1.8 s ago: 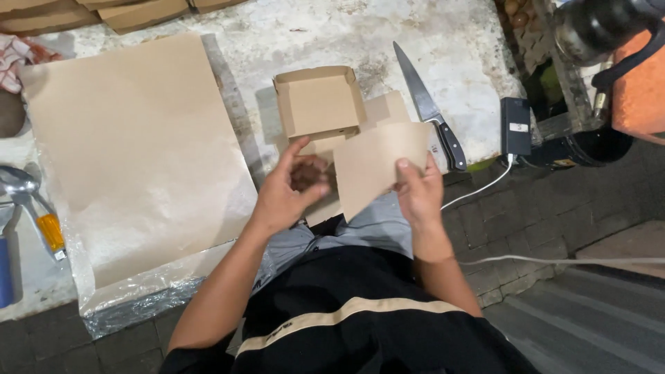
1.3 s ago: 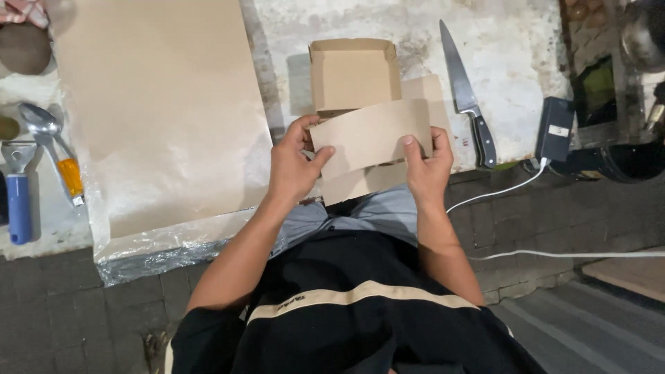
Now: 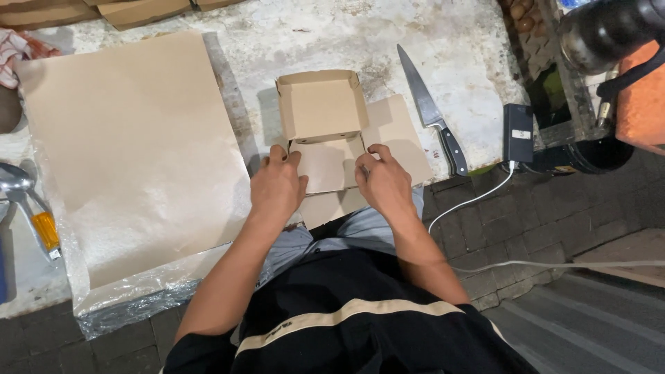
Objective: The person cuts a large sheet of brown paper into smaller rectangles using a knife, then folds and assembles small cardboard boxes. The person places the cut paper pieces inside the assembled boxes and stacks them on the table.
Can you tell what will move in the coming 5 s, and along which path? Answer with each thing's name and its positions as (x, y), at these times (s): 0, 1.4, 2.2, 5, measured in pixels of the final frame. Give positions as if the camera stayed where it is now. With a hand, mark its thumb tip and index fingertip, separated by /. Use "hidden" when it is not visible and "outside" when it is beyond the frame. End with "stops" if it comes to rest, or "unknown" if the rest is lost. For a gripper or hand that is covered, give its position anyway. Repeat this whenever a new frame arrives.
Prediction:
small cardboard box: (324, 133) (326, 138) (332, 156) hidden
left hand: (302, 180)/(295, 158) (291, 133)/(272, 119) (311, 200)/(309, 162) (254, 192)/(237, 173)
right hand: (360, 170)/(359, 166) (343, 190)/(357, 147) (360, 177)/(385, 140) unknown

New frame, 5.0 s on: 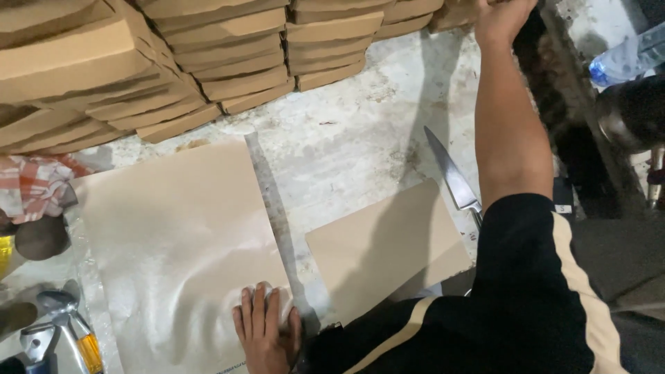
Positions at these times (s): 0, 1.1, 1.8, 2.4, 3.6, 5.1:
small cardboard box: hidden outside outside outside (369, 359) (369, 359)
medium brown paper sheet: (384, 249) (384, 249) (384, 249) (384, 249) (384, 249) (398, 278)
left hand: (293, 309)/(276, 291) (375, 362)/(380, 324) (380, 342)/(382, 311) (354, 322)/(352, 316) (319, 317)/(311, 306) (389, 325)/(393, 312)

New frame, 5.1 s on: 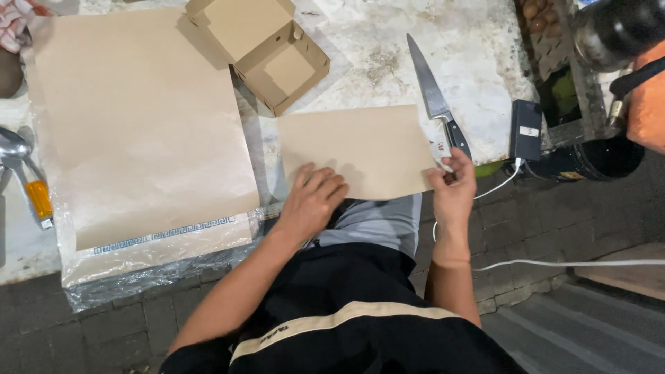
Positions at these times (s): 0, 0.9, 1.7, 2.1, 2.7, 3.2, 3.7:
medium brown paper sheet: (355, 152) (360, 146) (361, 137) (359, 136) (360, 134) (357, 138) (355, 136)
left hand: (342, 194)/(347, 186) (329, 190)/(350, 195) (322, 164)/(311, 155) (319, 160)/(309, 154) (322, 157)/(328, 143) (336, 174)/(327, 146) (335, 174)/(325, 145)
right hand: (431, 172)/(453, 151) (403, 208)/(428, 181) (401, 176)/(414, 170) (397, 174)/(412, 165) (346, 178)/(346, 156) stops

